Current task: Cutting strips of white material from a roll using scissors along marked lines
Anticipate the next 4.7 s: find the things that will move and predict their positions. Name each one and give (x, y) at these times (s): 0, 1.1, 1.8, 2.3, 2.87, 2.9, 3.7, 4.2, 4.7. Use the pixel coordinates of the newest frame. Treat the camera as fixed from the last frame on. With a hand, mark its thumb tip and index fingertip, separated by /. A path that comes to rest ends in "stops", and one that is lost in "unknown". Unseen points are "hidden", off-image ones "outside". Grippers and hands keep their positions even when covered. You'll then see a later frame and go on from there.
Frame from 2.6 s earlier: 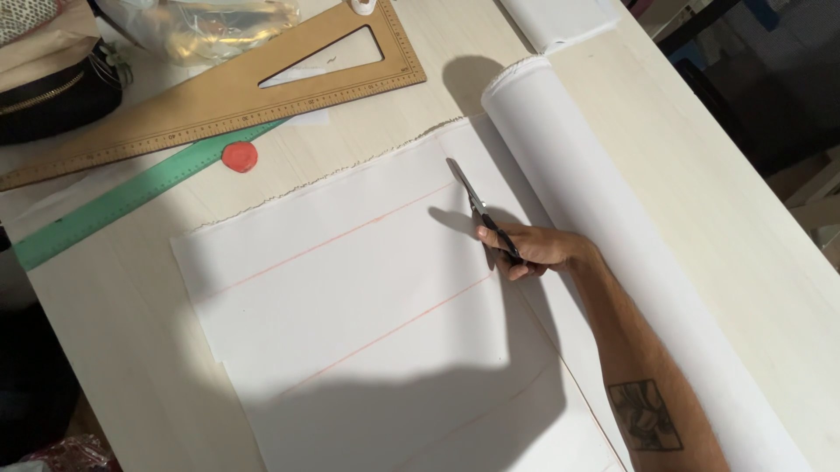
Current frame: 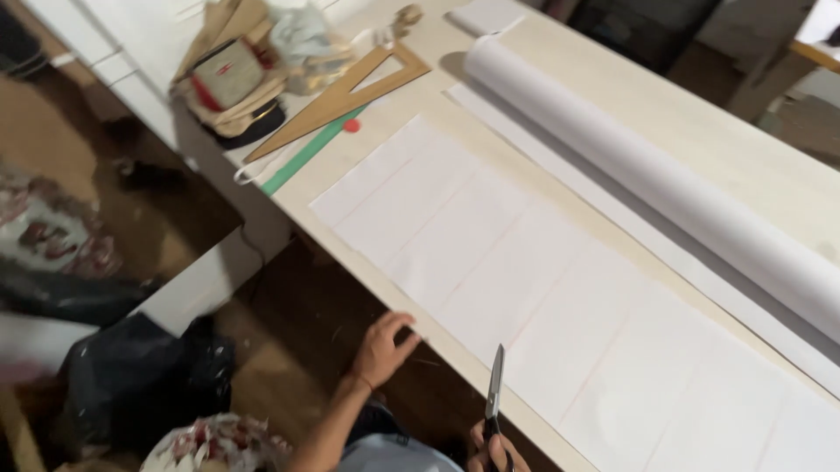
black-handled scissors: hidden (300, 263) (303, 252) (302, 242) (302, 235) (303, 235) (319, 233) (328, 212) (342, 208)
left hand: (417, 332)/(414, 321) (321, 224)/(327, 207) (324, 211)/(324, 212) (321, 206)/(326, 211) (320, 206)/(320, 210) (320, 207)/(320, 211) (311, 217)/(314, 219) (311, 212)/(314, 216) (313, 209)/(314, 217)

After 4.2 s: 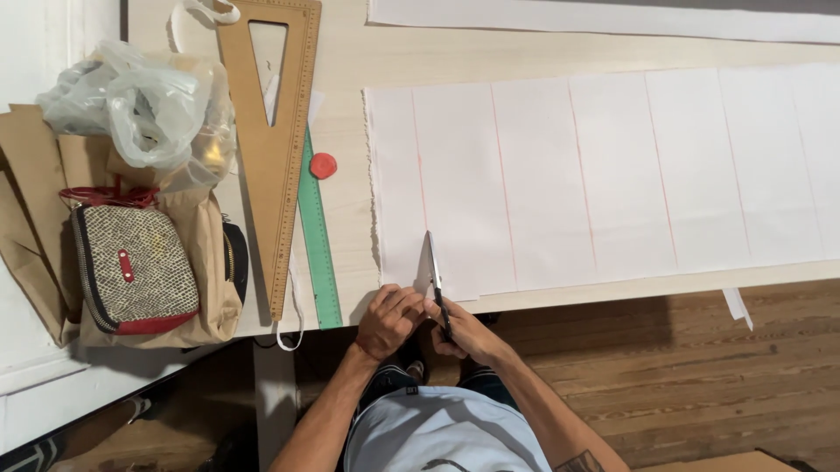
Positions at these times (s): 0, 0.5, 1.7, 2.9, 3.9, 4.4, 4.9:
black-handled scissors: (437, 287) (435, 266) (425, 200) (415, 126) (524, 352) (520, 334) (522, 331)
left hand: (427, 305)/(427, 304) (420, 299)/(424, 303) (425, 296)/(421, 302) (423, 294)/(419, 301) (478, 304)/(468, 298) (505, 290)/(504, 290) (507, 283)/(508, 286)
right hand: (421, 297)/(422, 319) (419, 273)/(421, 295) (408, 208)/(427, 233) (398, 126)/(422, 153) (517, 373)/(514, 389) (511, 356)/(515, 369) (512, 355)/(518, 367)

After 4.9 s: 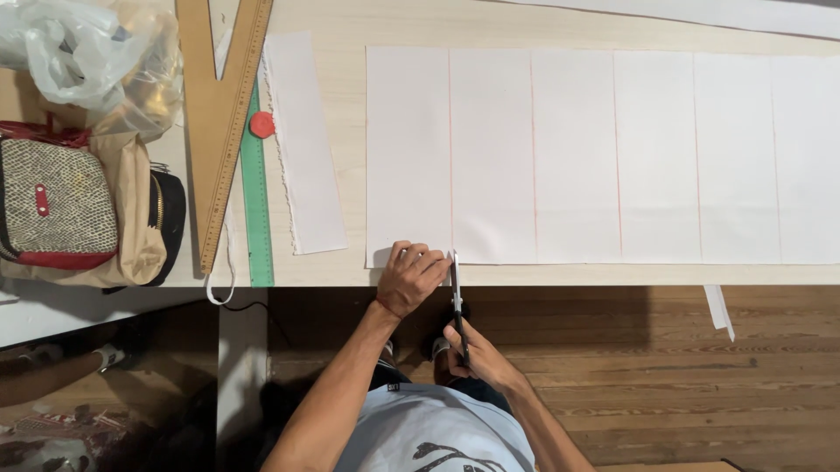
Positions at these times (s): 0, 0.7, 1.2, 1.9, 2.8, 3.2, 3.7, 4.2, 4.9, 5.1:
black-handled scissors: (458, 308) (457, 303) (458, 283) (457, 252) (456, 244) (457, 229) (455, 209) (453, 175) (454, 134) (453, 122)
left hand: (446, 258)/(445, 260) (448, 257)/(443, 260) (447, 258)/(443, 262) (449, 267)/(443, 267) (426, 282)/(450, 267) (426, 285)/(448, 272) (427, 287)/(431, 286) (430, 267)/(454, 258) (436, 254)/(453, 248) (433, 252)/(454, 247)
right hand: (443, 330)/(452, 343) (441, 323)/(454, 339) (440, 299)/(446, 315) (443, 260)/(436, 274) (441, 257)/(436, 272) (441, 242)/(443, 263) (439, 221)/(448, 242) (437, 189)/(453, 211) (438, 142)/(453, 168) (439, 129)/(454, 156)

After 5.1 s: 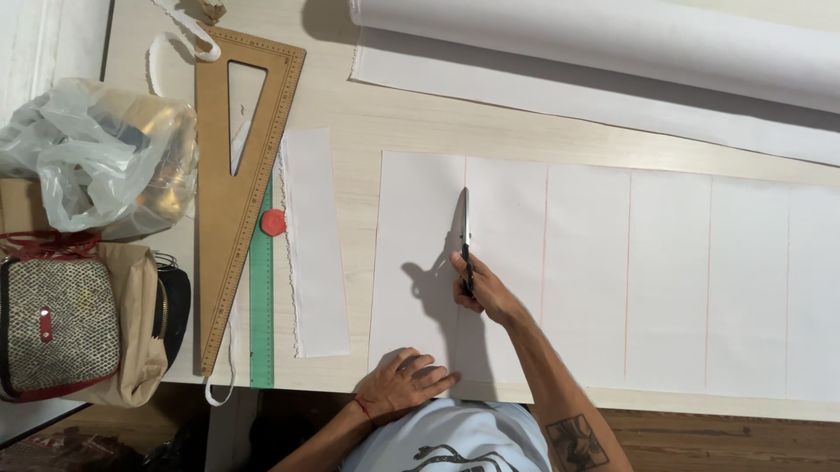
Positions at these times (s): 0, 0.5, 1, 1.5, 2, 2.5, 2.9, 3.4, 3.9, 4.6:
black-handled scissors: (466, 244) (468, 210) (473, 212) (545, 416) (559, 452) (559, 445) (560, 448) (556, 446) (551, 447) (547, 438)
narrow white strip with frayed edge: (315, 243) (315, 243) (315, 243) (315, 243) (315, 243) (318, 247) (312, 253) (205, 122) (293, 191) (293, 191)
white rectangular strip with notched end: hidden (418, 263) (409, 266) (388, 262) (401, 260) stops
left hand: (436, 374)/(457, 372) (433, 372)/(456, 370) (428, 376)/(455, 365) (441, 400)/(445, 356) (452, 371)/(441, 342) (345, 330)/(312, 306) (292, 316)/(297, 298) (84, 102)/(46, 44) (268, 169)/(215, 144) (536, 390)/(540, 392)
right hand: (451, 253)/(464, 275) (454, 217)/(468, 241) (459, 224)/(471, 248) (548, 445)/(531, 455) outside (555, 466)/outside (556, 464)/outside (552, 467)/outside (544, 469)/outside (538, 468)/(520, 441)

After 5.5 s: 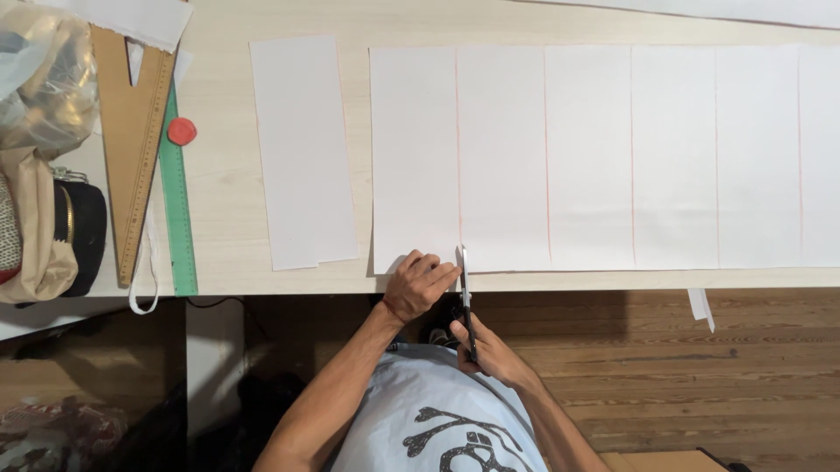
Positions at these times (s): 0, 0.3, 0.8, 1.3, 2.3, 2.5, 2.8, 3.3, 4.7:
black-handled scissors: (466, 303) (466, 292) (467, 278) (466, 261) (463, 240) (465, 231) (465, 214) (465, 184) (460, 93)
left hand: (453, 273)/(457, 271) (454, 274)/(456, 271) (454, 276)/(456, 275) (455, 273)/(450, 275) (436, 291)/(434, 287) (435, 295)/(428, 293) (442, 289)/(430, 291) (453, 284)/(450, 275) (450, 269)/(462, 253)
right hand: (450, 322)/(449, 337) (452, 309)/(451, 328) (453, 289)/(448, 306) (448, 271)/(443, 281) (449, 249)/(446, 271) (448, 240)/(446, 261) (447, 223)/(445, 244) (447, 194)/(452, 217) (445, 98)/(464, 129)

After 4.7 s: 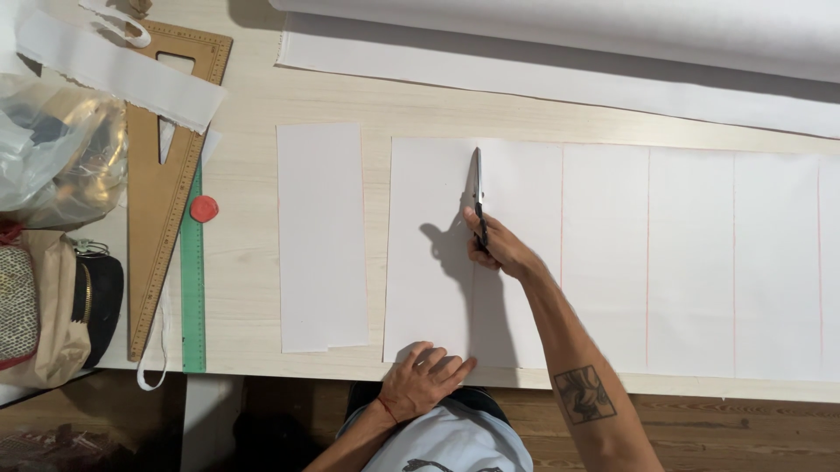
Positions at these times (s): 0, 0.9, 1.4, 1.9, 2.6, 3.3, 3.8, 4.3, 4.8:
black-handled scissors: (479, 202) (514, 258) (602, 370) (565, 438) (568, 418) (565, 418) (568, 405) (570, 382) (573, 364)
long white sheet with red lines: (623, 258) (623, 258) (623, 258) (623, 258) (623, 258) (726, 277) (729, 279) (758, 283) (758, 284)
white rectangular strip: (430, 249) (427, 259) (374, 239) (335, 236) stops
left hand: (460, 372)/(472, 359) (456, 386)/(464, 358) (387, 335)/(402, 329) (426, 378)/(423, 356) (562, 375)/(563, 375) (560, 378)/(560, 375) (558, 379)/(561, 377) (562, 382)/(561, 379) (560, 377)/(554, 376)
right hand: (464, 208)/(481, 234) (521, 264)/(502, 287) (614, 386)/(582, 396) (563, 460)/(552, 468) (562, 446)/(539, 424) (558, 447)/(536, 425) (560, 431)/(539, 416) (564, 405)/(542, 390) (563, 382)/(542, 379)

